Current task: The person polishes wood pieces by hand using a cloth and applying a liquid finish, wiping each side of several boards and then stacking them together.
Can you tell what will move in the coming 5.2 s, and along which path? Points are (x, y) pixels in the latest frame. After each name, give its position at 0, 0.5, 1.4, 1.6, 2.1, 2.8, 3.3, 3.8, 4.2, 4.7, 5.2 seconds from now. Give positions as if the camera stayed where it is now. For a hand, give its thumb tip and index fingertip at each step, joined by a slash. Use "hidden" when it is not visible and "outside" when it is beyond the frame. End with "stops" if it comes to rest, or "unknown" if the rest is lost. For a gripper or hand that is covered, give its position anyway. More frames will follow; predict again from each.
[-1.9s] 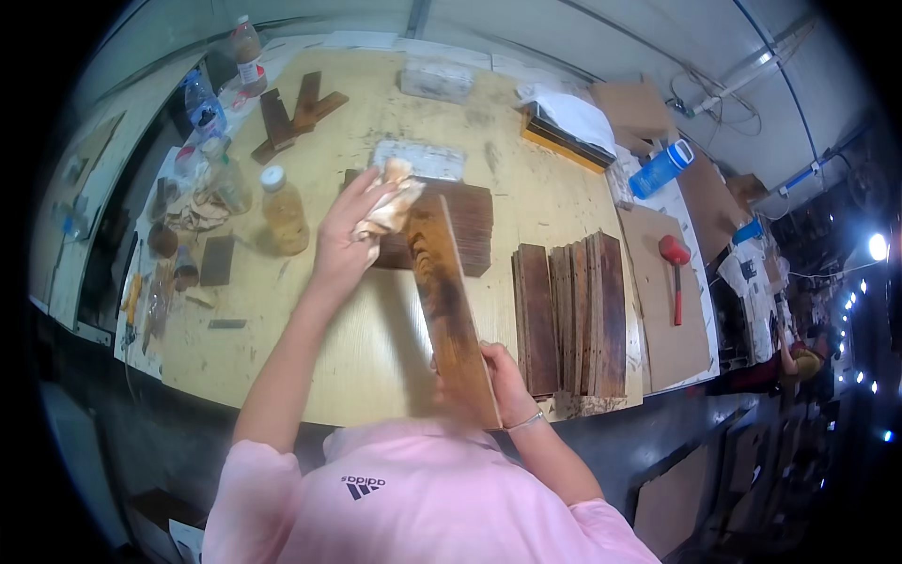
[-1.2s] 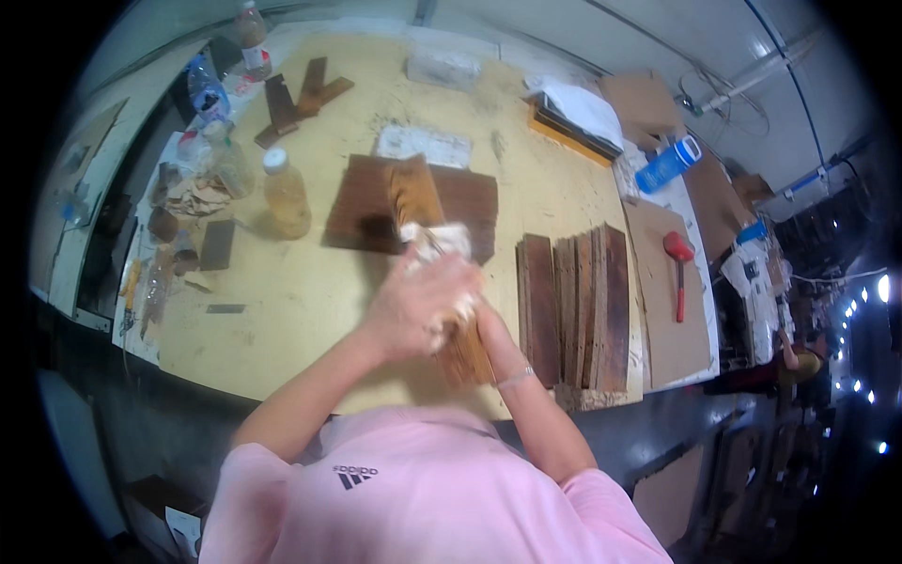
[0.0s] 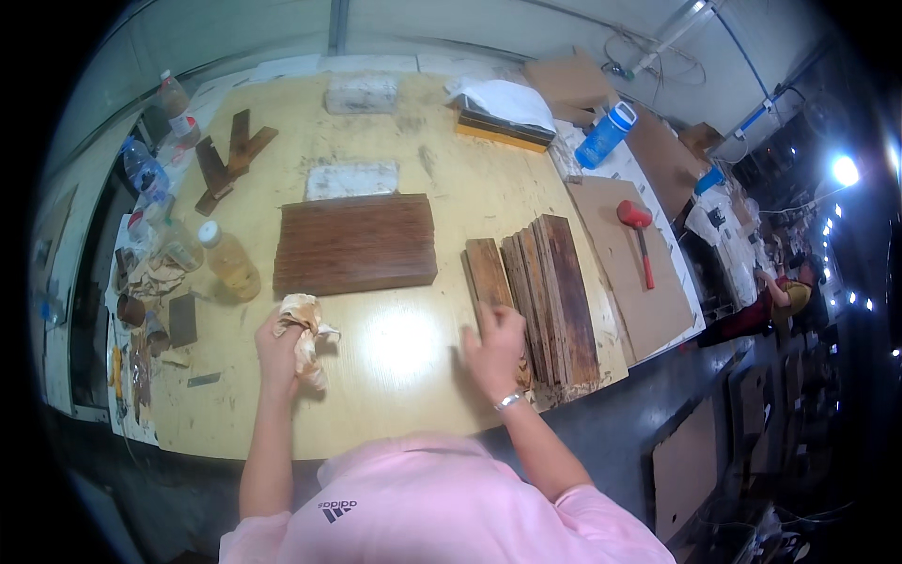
stained white cloth: (304, 333) (286, 354) (339, 270) (270, 278) (396, 309) (309, 339) stops
brown wooden board with dark grain: (490, 289) (497, 313) stops
brown wooden board: hidden (338, 295) (398, 357) (398, 360) (393, 327) (383, 340) (392, 342) (385, 353) (384, 364) (392, 367) (375, 370)
left hand: (302, 323)/(303, 307) (286, 347)/(284, 328) (345, 306)/(347, 286) (266, 285)/(266, 263) (407, 347)/(409, 316) (295, 279)/(297, 262) (268, 290)/(268, 298) (292, 306)/(289, 291) (289, 310)/(286, 308) (197, 368)/(195, 361) (177, 371)/(174, 353)
right hand: (465, 330)/(481, 304) (394, 294)/(399, 282) (446, 378)/(462, 383) (438, 393)/(436, 378) (429, 345)/(399, 361) (426, 354)/(395, 366) (433, 353)/(402, 367) (431, 361)/(399, 373) (423, 373)/(399, 385) (440, 374)/(410, 388) (423, 372)/(398, 394)

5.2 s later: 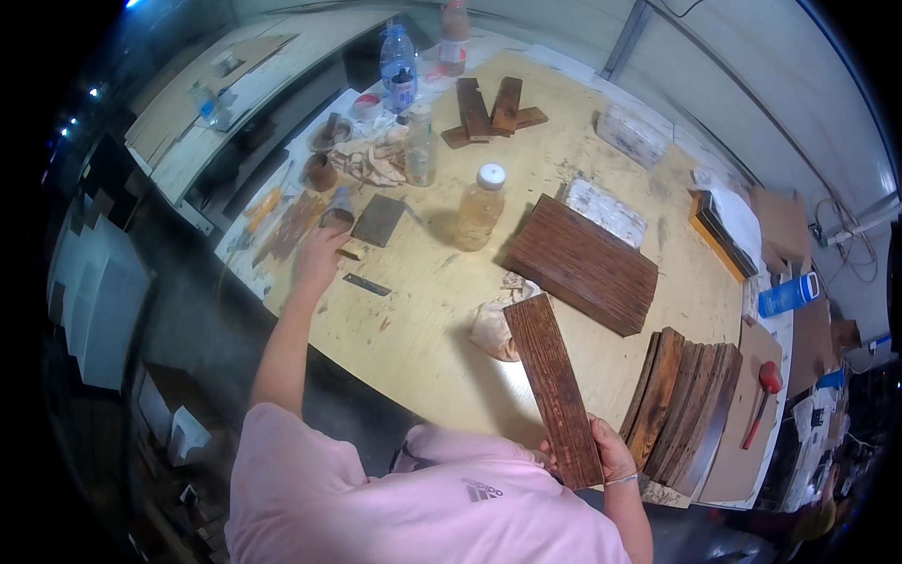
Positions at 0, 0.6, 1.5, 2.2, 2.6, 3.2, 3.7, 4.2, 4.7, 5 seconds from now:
stained white cloth: (496, 324) (496, 324) (496, 324) (496, 324) (496, 324) (496, 324) (496, 324) (496, 324) (526, 316) (519, 313)
brown wooden board: (557, 389) (545, 390) (558, 381) (580, 329) (571, 361) (620, 327) (615, 329) (600, 376) (662, 397) (665, 402)
pale yellow sponge: (350, 251) (398, 252) (514, 260) (604, 415) (538, 212) (603, 346) (587, 385) (435, 244) (391, 248) (391, 248)
left hand: (337, 254)/(347, 239) (396, 267)/(399, 239) (509, 273)/(521, 249) (579, 418)/(611, 405) (535, 223)/(542, 202) (582, 358)/(607, 332) (566, 395)/(589, 371) (434, 256)/(437, 231) (522, 352)/(534, 322) (517, 355)/(530, 327)
right hand: (602, 418)/(555, 418) (594, 431)/(547, 420) (593, 410)/(554, 411) (601, 360)/(566, 356) (592, 383)/(561, 363) (619, 358)/(633, 325) (615, 364)/(630, 330) (597, 416)/(618, 381) (645, 426)/(670, 411) (611, 367)/(629, 346)

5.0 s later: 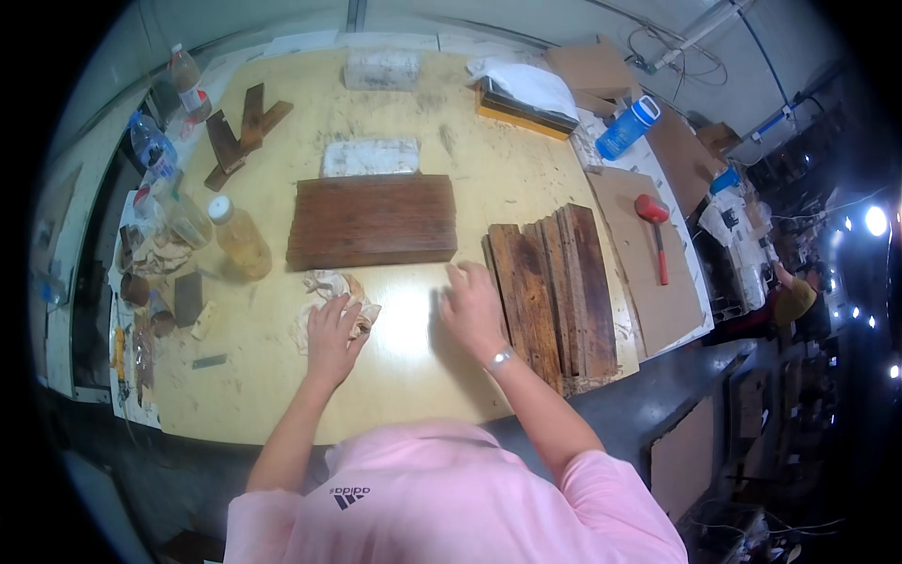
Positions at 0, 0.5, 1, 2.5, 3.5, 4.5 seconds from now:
stained white cloth: (338, 302) (332, 302) (360, 294) (364, 350) (302, 279) (302, 279)
brown wooden board: hidden (368, 262) (354, 279) (448, 267) (398, 288) (376, 359)
left hand: (363, 338)/(356, 308) (344, 330)/(343, 310) (378, 327)/(370, 298) (390, 369)/(390, 340) (388, 316)/(392, 309) (233, 361)/(228, 348)
right hand: (450, 298)/(454, 269) (406, 271)/(410, 253) (399, 301)/(405, 291) (472, 273)/(433, 279) (439, 298)/(399, 301) (413, 368)/(392, 348)

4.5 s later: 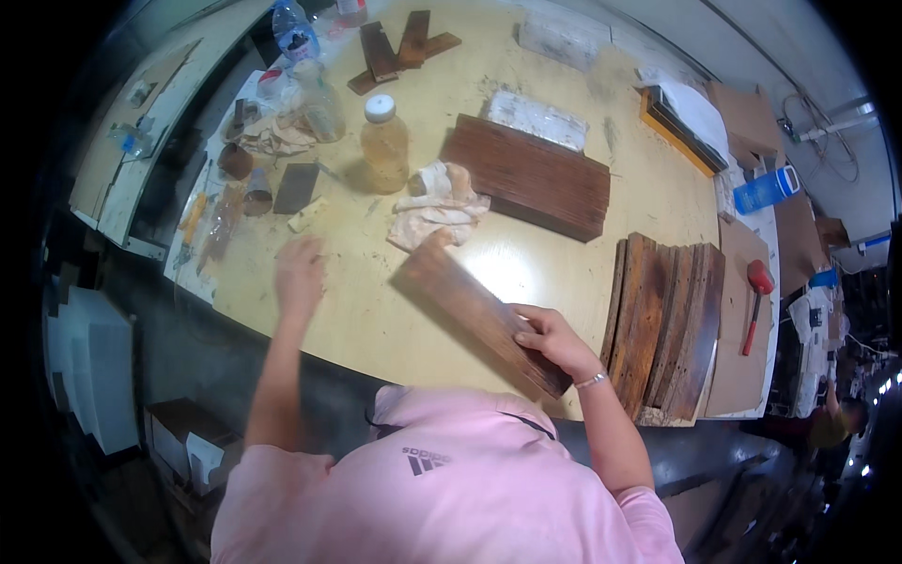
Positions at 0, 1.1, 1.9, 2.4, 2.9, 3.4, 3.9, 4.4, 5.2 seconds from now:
brown wooden board: (482, 316) (426, 344) (426, 342) (427, 343) (420, 337) (433, 325) (464, 285) (477, 272) (497, 289)
pale yellow sponge: (307, 214) (307, 214) (307, 214) (307, 214) (307, 214) (307, 214) (316, 203) (338, 208) (467, 244)
thin metal blade: hidden (380, 333) (451, 390) (494, 420) (378, 368) (345, 330) (316, 292) (291, 257) (291, 257)
left hand: (323, 264)/(324, 249) (380, 336)/(385, 317) (420, 360)/(422, 364) (495, 417)/(498, 415) (376, 365)/(375, 361) (310, 229)/(311, 216) (315, 218)/(313, 200) (331, 224)/(331, 209) (454, 261)/(458, 235)
right hand: (515, 339)/(501, 311) (453, 355)/(444, 330) (453, 343)/(441, 322) (452, 341)/(440, 322) (443, 371)/(451, 334) (444, 355)/(454, 326) (472, 318)/(475, 302) (480, 293)/(484, 288) (507, 313)/(504, 298)

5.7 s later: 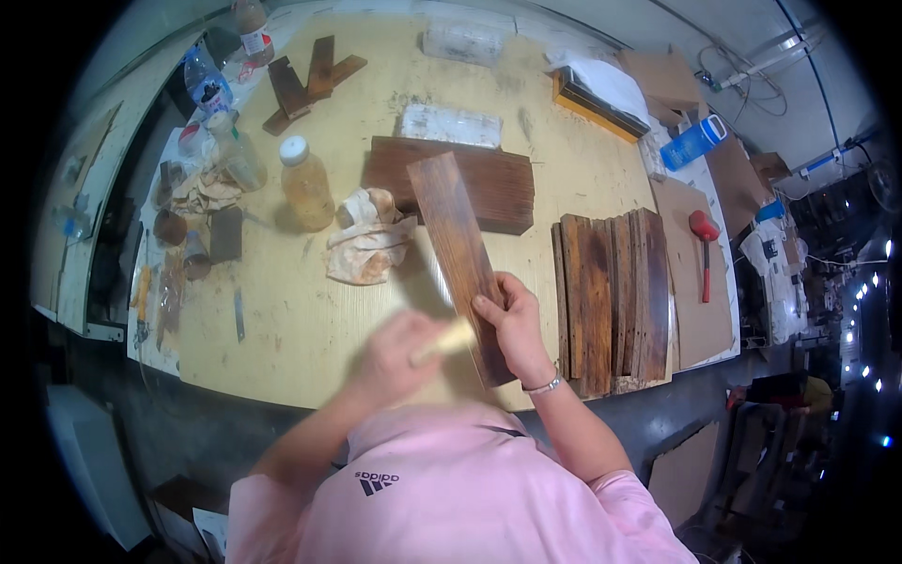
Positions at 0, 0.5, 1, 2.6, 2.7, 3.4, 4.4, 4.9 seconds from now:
brown wooden board: (462, 268) (474, 241) (471, 246) (453, 254) (453, 254) (460, 249) (454, 263) (484, 257)
pale yellow sponge: (445, 341) (435, 310) (444, 311) (421, 300) (427, 309) (455, 371) (435, 314) (301, 284)
left hand: (433, 348)/(442, 317) (427, 333)/(435, 303) (422, 327)/(437, 296) (407, 319)/(431, 298) (407, 319)/(430, 297) (433, 370)/(456, 358) (411, 320)/(435, 307) (303, 301)/(304, 276)
right hand: (475, 301)/(476, 283) (479, 268)/(482, 255) (476, 265)/(477, 254) (462, 277)/(462, 265) (462, 277)/(462, 265) (470, 277)/(470, 265) (463, 286)/(461, 274) (484, 291)/(488, 272)

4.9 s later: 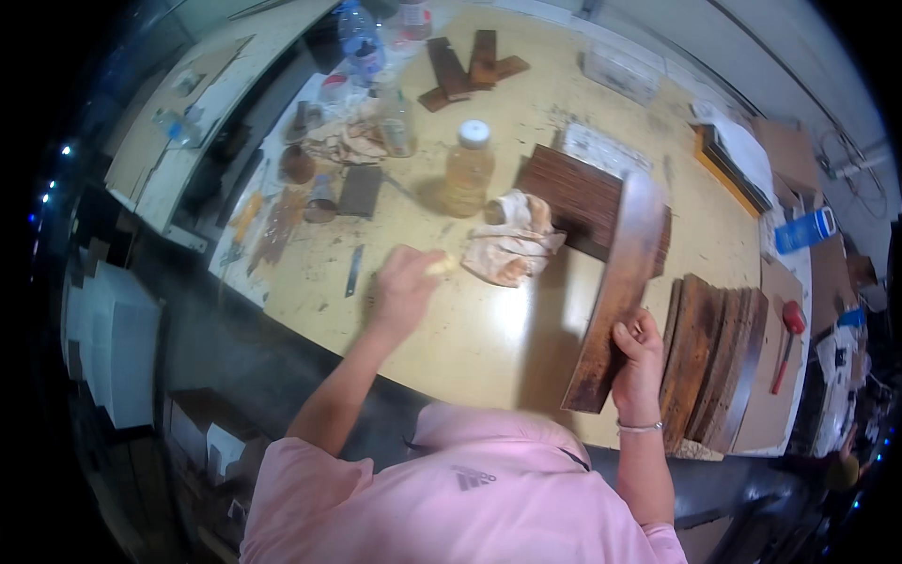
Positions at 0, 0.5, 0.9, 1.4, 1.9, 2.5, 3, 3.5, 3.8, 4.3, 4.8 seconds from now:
stained white cloth: (512, 240) (512, 240) (512, 240) (512, 240) (512, 240) (512, 240) (512, 240) (512, 240) (512, 240) (555, 272) (600, 242)
brown wooden board: (623, 293) (625, 295) (623, 295) (621, 273) (639, 289) (616, 299) (578, 314) (617, 323) (618, 325) (625, 321) (575, 342)
pale yellow sponge: (441, 265) (274, 242) (275, 231) (504, 308) (554, 397) (582, 358) (401, 230) (281, 244) hidden hidden hidden
left hand: (429, 281)/(440, 257) (272, 248)/(268, 235) (275, 241)/(272, 228) (487, 322)/(501, 291) (528, 398)/(562, 384) (555, 363)/(589, 347) (404, 246)/(398, 222) (283, 255)/(274, 249) (341, 229)/(335, 213) (533, 287)/(538, 273) (568, 265)/(590, 239)
right hand: (615, 325)/(622, 308) (622, 319)/(630, 302) (620, 316)/(625, 300) (615, 291)/(624, 283) (633, 303)/(641, 297) (614, 312)/(619, 303) (591, 358)/(595, 341) (619, 346)/(623, 332) (619, 346)/(625, 337) (632, 332)/(626, 333) (587, 322)/(578, 326)

